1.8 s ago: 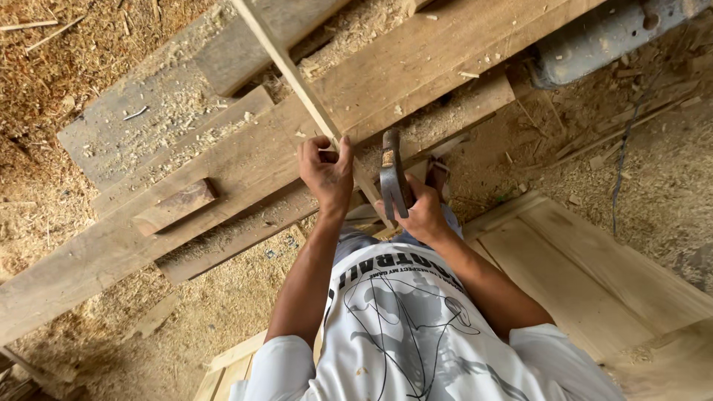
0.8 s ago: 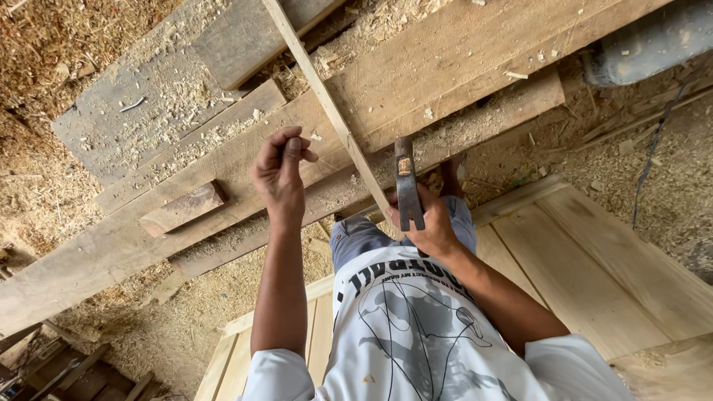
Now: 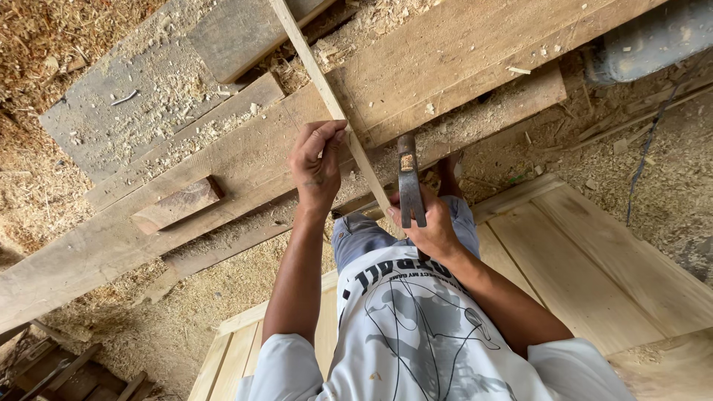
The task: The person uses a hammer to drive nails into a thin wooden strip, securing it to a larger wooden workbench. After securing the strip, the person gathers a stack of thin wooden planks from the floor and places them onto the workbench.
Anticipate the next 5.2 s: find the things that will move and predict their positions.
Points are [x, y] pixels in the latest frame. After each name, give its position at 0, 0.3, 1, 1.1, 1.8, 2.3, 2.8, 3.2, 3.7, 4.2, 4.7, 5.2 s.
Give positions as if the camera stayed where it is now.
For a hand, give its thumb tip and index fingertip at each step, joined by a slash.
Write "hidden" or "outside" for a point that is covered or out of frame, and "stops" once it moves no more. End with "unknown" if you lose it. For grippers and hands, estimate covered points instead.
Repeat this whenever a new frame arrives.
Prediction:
left hand: [342, 131]/[344, 123] [338, 130]/[340, 121] [330, 115]/[334, 108] [329, 114]/[333, 106] [331, 115]/[334, 109] [320, 90]/[324, 82] stops

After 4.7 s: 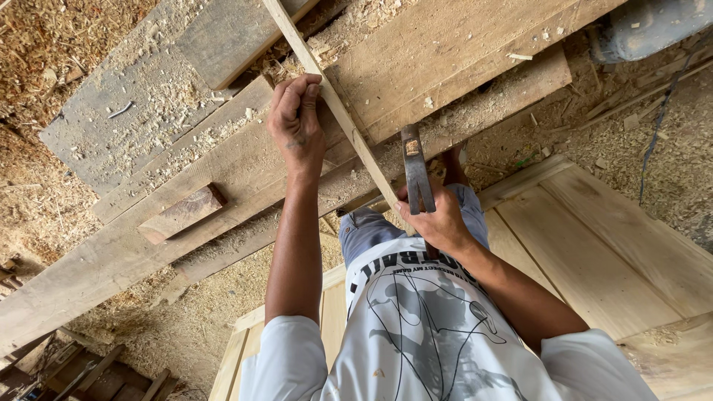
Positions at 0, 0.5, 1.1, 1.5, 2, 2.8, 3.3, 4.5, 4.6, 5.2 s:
claw hammer: [417, 177] [418, 176] [417, 177] [418, 176] [417, 176] [426, 177] [345, 125] [441, 121] [464, 125] [485, 136]
left hand: [314, 84]/[319, 79] [313, 84]/[319, 79] [313, 84]/[318, 79] [310, 88]/[317, 84] [310, 84]/[315, 83] [320, 88]/[323, 81] [325, 89]/[330, 87] [340, 115]/[324, 124] [350, 114]/[335, 127] [348, 110]/[346, 124]
right hand: [398, 206]/[405, 197] [396, 207]/[404, 200] [396, 206]/[404, 198] [396, 206]/[404, 197] [395, 206]/[401, 197] [405, 194]/[418, 193] [348, 151]/[360, 134] [427, 155]/[438, 111] [449, 160]/[457, 120] [472, 167]/[470, 151]

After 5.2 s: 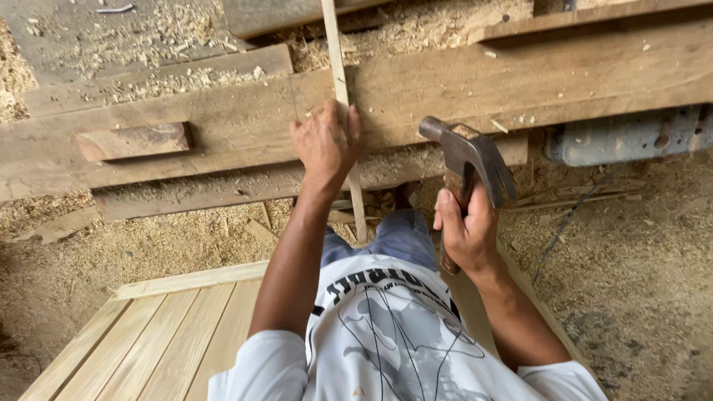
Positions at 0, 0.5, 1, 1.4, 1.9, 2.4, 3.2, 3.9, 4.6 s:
claw hammer: [462, 173] [445, 157] [441, 148] [450, 153] [452, 151] [436, 136] [397, 88] [393, 90] [376, 100]
right hand: [444, 194]/[446, 181] [422, 173]/[428, 161] [419, 166]/[425, 154] [427, 171]/[433, 158] [429, 169]/[435, 156] [420, 154]/[424, 131] [391, 86]/[384, 98] [387, 89]/[381, 99] [378, 128]/[383, 109]

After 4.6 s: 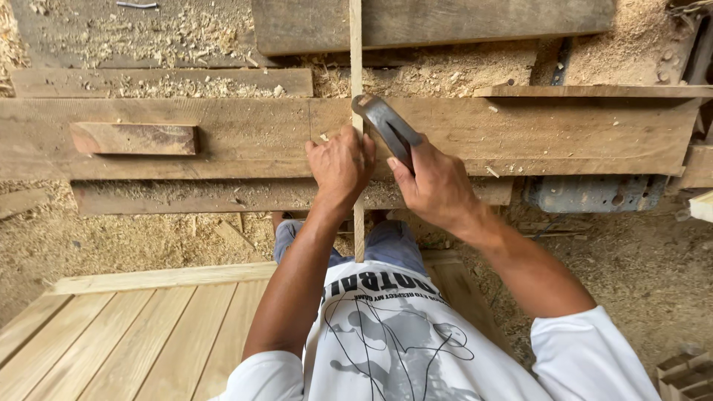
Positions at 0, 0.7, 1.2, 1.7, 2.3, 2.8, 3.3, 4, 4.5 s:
claw hammer: [396, 136] [416, 165] [382, 138] [397, 132] [456, 175] [488, 219] [481, 220] [439, 254] [410, 267]
bent steel nail: [137, 4] hidden hidden hidden hidden hidden hidden [136, 2] [183, 56]
left hand: [364, 139]/[355, 147] [366, 133]/[354, 139] [367, 142]/[355, 152] [360, 136]/[357, 153] [367, 144]/[350, 153] [367, 176]/[355, 179] [366, 172]/[358, 183] [136, 9]/[135, 2] [228, 114]/[229, 121]
right hand: [394, 162]/[400, 145] [393, 169]/[396, 147] [381, 155]/[386, 135] [390, 154]/[395, 142] [444, 195]/[448, 177] [472, 231]/[475, 225] [465, 234]/[467, 226] [417, 265]/[422, 257] [393, 281]/[395, 275]

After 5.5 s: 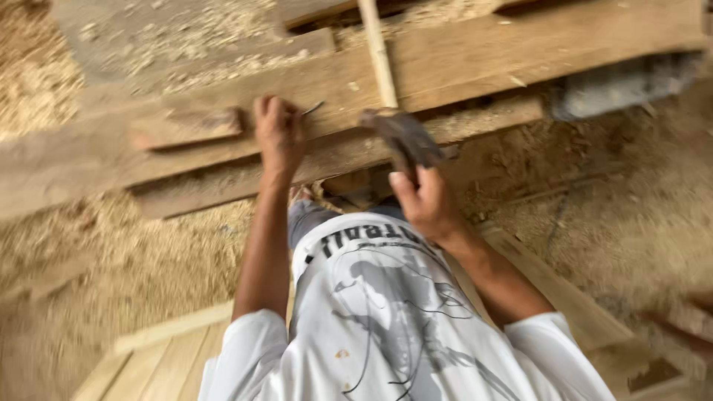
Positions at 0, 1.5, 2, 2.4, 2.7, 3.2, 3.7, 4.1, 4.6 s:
claw hammer: [402, 147] [476, 150] [407, 124] [354, 113] [332, 106] [331, 109] [344, 110] [380, 115] [401, 123]
left hand: [295, 111]/[291, 111] [292, 111]/[288, 109] [296, 113]/[292, 110] [295, 111]/[290, 113] [296, 109]/[290, 114] [296, 113]/[291, 116] [296, 111]/[295, 113] [283, 96]/[287, 98] [310, 86]/[312, 90]
right hand: [394, 179]/[397, 169] [482, 178]/[479, 153] [402, 158]/[410, 132] [349, 140]/[358, 123] [329, 134]/[336, 116] [332, 135]/[341, 123] [339, 122]/[345, 115] [370, 129]/[376, 134] [392, 141]/[395, 143]

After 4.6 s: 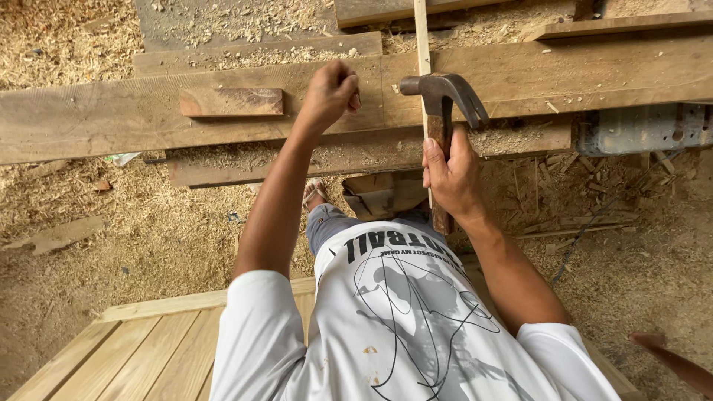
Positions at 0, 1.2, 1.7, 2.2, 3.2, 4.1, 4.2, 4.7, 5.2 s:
claw hammer: [439, 125] [380, 115] [371, 118] [388, 103] [557, 136] [561, 149] [557, 150] [550, 149] [541, 130]
bent steel nail: hidden [345, 109] [346, 110] [345, 106] [350, 99] [429, 96] [432, 95] [441, 93] hidden
left hand: [353, 83]/[354, 87] [333, 103]/[320, 107] [332, 104]/[320, 110] [333, 97]/[321, 103] [339, 106]/[336, 106] [425, 99]/[430, 90] [428, 96]/[433, 88] [433, 95]/[443, 85] [429, 95]/[438, 89]
right hand: [428, 141]/[430, 144] [374, 139]/[384, 124] [372, 139]/[382, 129] [383, 128]/[394, 115] [541, 150]/[543, 141] [548, 163]/[548, 165] [544, 165]/[543, 163] [539, 165]/[540, 149] [529, 149]/[533, 124]

